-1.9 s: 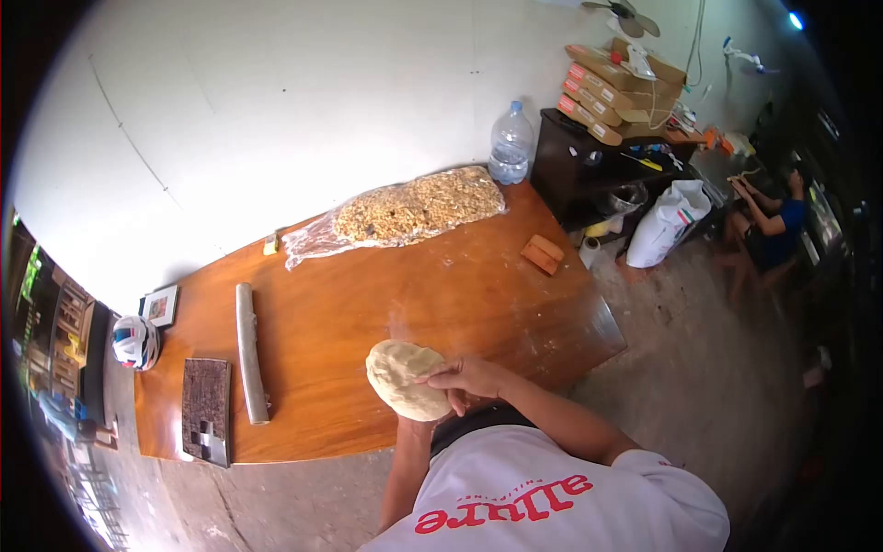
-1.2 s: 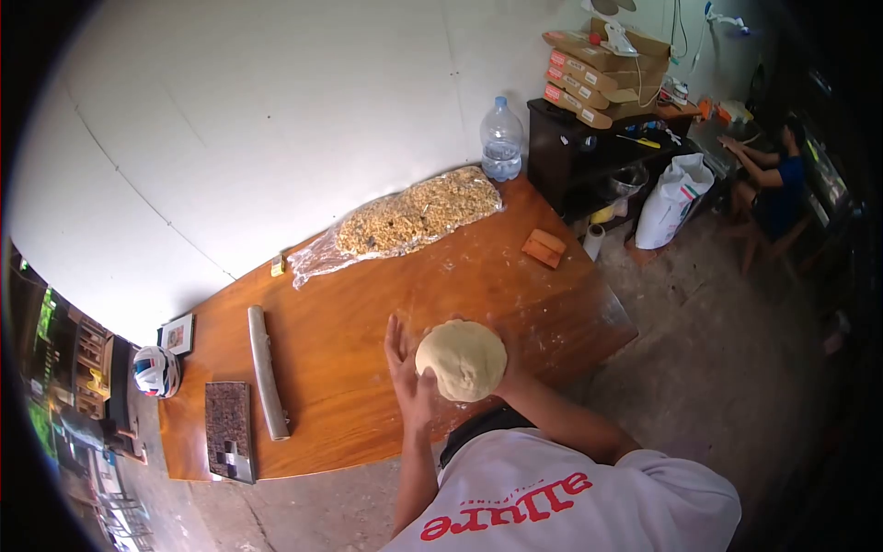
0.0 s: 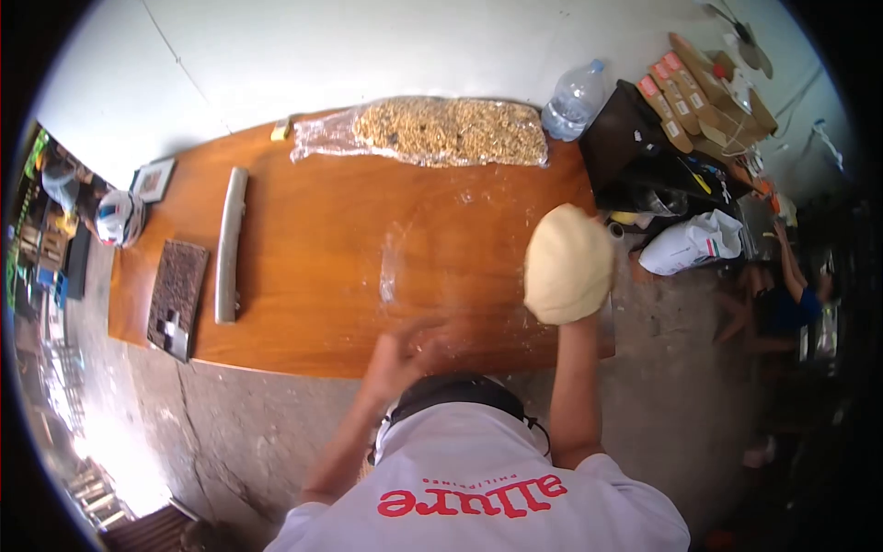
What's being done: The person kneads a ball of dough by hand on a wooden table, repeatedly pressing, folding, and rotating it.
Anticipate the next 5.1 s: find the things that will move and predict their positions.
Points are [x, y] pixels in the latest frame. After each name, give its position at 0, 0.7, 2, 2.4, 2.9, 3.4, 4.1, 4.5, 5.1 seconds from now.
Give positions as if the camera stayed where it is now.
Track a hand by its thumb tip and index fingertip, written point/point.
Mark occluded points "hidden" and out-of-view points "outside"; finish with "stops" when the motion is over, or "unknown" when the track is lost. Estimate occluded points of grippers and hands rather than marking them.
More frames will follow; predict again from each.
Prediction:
pale ball of dough: [568, 265] [476, 268] [498, 274] [496, 245] [478, 288] [470, 299] [484, 248] [464, 295] [462, 282]
left hand: [443, 342]/[442, 322] [437, 350]/[433, 341] [479, 258]/[474, 244] [477, 225]/[478, 226] [474, 269]/[474, 264] [472, 305]/[471, 282] [470, 250]/[458, 245] [451, 268]/[450, 267] [461, 268]/[460, 251]
right hand: [590, 251]/[573, 230] [497, 240]/[499, 232] [481, 259]/[482, 241] [520, 200]/[512, 197] [469, 303]/[473, 286] [465, 303]/[474, 280] [508, 208]/[503, 208] [452, 320]/[454, 295] [467, 264]/[468, 248]

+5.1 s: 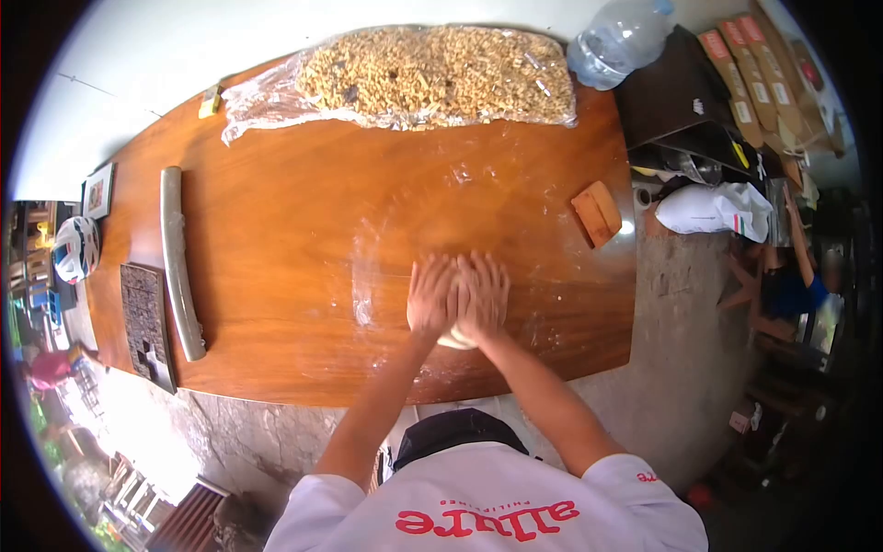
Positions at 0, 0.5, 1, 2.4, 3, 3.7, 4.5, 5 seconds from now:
pale ball of dough: [457, 308] [472, 252] [464, 351] [455, 307] [459, 350] [469, 247] [466, 355] [465, 273]
left hand: [455, 286]/[455, 261] [442, 249]/[438, 233] [450, 321]/[454, 310] [415, 311]/[415, 299] [453, 342]/[453, 319] [460, 209]/[456, 196] [478, 338]/[474, 328] [450, 226]/[444, 206]
right hand: [463, 284]/[464, 258] [510, 166]/[498, 165] [460, 371]/[462, 353] [460, 291]/[462, 267] [457, 349]/[462, 325] [482, 161]/[482, 155] [489, 339]/[501, 319] [476, 228]/[480, 205]

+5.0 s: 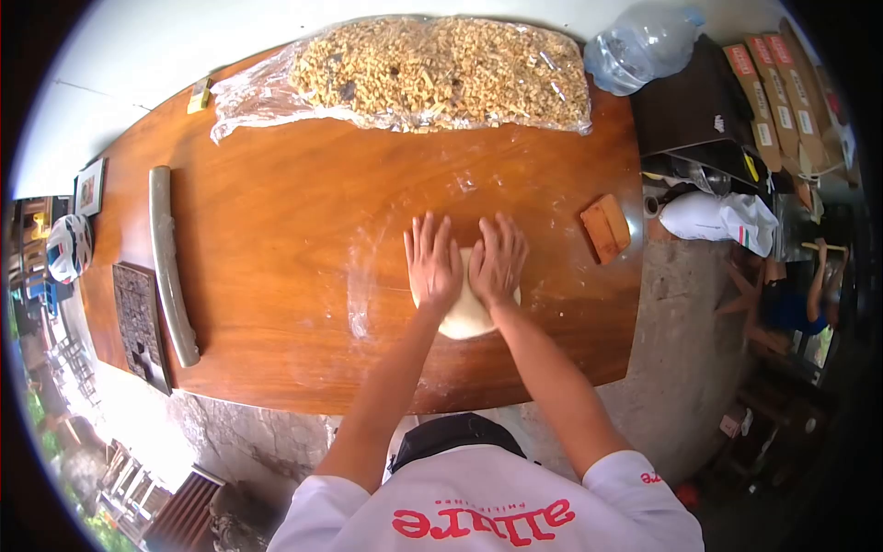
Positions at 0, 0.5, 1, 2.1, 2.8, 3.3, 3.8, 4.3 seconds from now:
pale ball of dough: [466, 291] [485, 279] [469, 331] [473, 270] [468, 357] [470, 348] [485, 258] [466, 335]
left hand: [452, 241]/[446, 218] [455, 285]/[445, 265] [463, 315]/[456, 294] [438, 219]/[440, 205] [466, 324]/[462, 306] [468, 345]/[471, 325] [472, 205]/[469, 187] [435, 301]/[435, 285]
right hand: [480, 244]/[485, 219] [538, 219]/[530, 214] [453, 365]/[454, 349] [505, 181]/[503, 174] [456, 389]/[454, 373] [475, 354]/[477, 327] [524, 186]/[523, 173] [464, 346]/[479, 318]

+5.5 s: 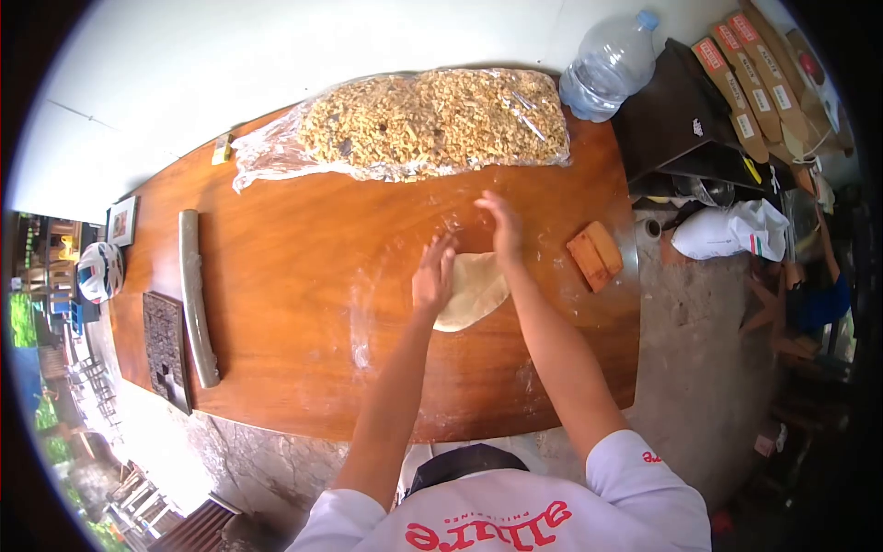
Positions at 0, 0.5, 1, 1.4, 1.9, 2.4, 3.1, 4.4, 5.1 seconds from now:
pale ball of dough: [469, 290] [452, 364] [458, 395] [461, 315] [477, 310] [464, 368] [462, 319] [457, 399] [470, 293]
left hand: [449, 248]/[445, 231] [414, 336]/[418, 333] [458, 392]/[456, 376] [449, 273]/[443, 252] [452, 328]/[448, 308] [453, 363]/[446, 344] [481, 305]/[469, 271] [454, 399]/[452, 375] [445, 244]/[436, 223]
right hand: [486, 209]/[481, 199] [442, 385]/[443, 362] [464, 389]/[470, 365] [472, 263]/[478, 240] [513, 227]/[506, 223] [450, 414]/[444, 400] [471, 300]/[479, 275] [461, 415]/[471, 389] [467, 234]/[474, 212]

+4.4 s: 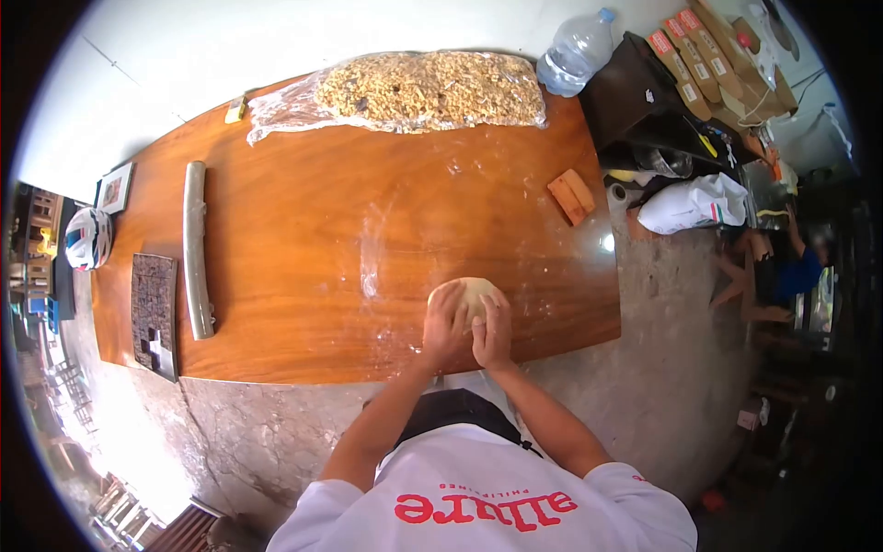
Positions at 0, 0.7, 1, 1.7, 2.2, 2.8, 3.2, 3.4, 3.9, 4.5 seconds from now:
pale ball of dough: [469, 306] [473, 216] [487, 236] [465, 301] [479, 249] [476, 257] [482, 309] [468, 314] [465, 224] [466, 239]
left hand: [465, 309]/[461, 288] [451, 174]/[442, 162] [475, 258]/[465, 244] [473, 320]/[471, 295] [482, 215]/[471, 192] [456, 269]/[451, 258] [475, 297]/[474, 279] [465, 319]/[461, 293] [441, 176]/[431, 163] [437, 214]/[429, 211]
right hand: [475, 318]/[482, 292] [468, 169]/[473, 153] [498, 188]/[493, 184] [470, 301]/[472, 278] [482, 226]/[489, 206] [467, 232]/[468, 216] [487, 315]/[497, 295] [471, 319]/[476, 296] [465, 180]/[471, 164] [461, 230]/[462, 210]

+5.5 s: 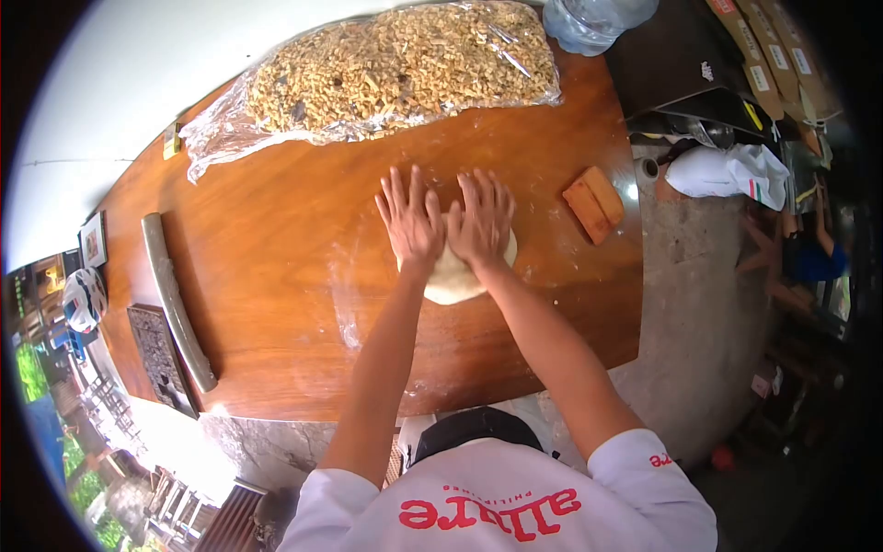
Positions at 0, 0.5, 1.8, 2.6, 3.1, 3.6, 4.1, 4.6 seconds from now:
pale ball of dough: [457, 258] [465, 285] [465, 232] [468, 349] [462, 315] [478, 258] [476, 339] [474, 344]
left hand: [433, 191]/[418, 166] [455, 310]/[435, 288] [437, 165]/[426, 148] [461, 327]/[457, 309] [456, 297]/[453, 267] [452, 231]/[450, 209] [447, 316]/[441, 290] [468, 330]/[462, 302]
right hand: [455, 202]/[462, 178] [457, 239]/[451, 226] [464, 160]/[470, 139] [471, 379]/[468, 364] [473, 298]/[474, 269] [508, 153]/[489, 140] [470, 373]/[472, 351] [474, 342]/[479, 313]

